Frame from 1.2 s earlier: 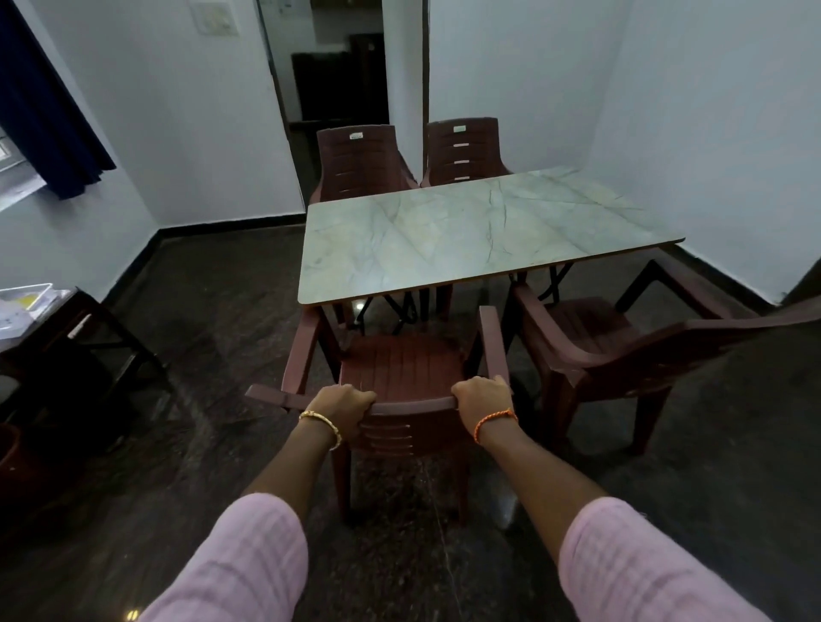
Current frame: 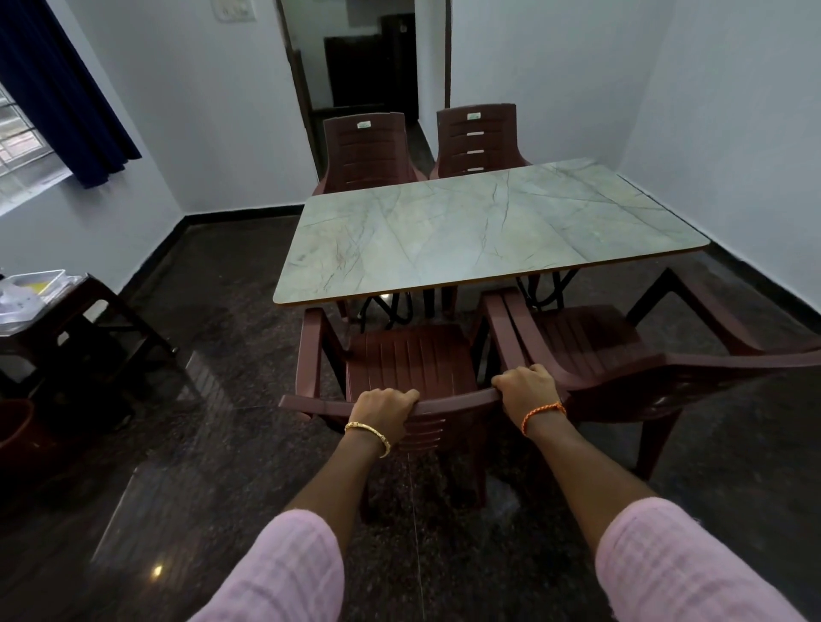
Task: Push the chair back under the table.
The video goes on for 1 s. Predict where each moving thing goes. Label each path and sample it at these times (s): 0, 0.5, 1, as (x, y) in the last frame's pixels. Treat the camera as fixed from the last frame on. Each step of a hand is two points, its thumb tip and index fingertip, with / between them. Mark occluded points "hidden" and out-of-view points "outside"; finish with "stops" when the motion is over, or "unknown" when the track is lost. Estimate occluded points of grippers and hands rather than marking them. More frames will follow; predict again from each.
brown plastic armchair: (410, 383) (409, 381) (386, 379)
left hand: (402, 409)/(406, 400) (437, 420)/(417, 410) (414, 382)/(393, 401)
right hand: (508, 379)/(496, 387) (517, 382)/(504, 382) (421, 439)/(442, 406)

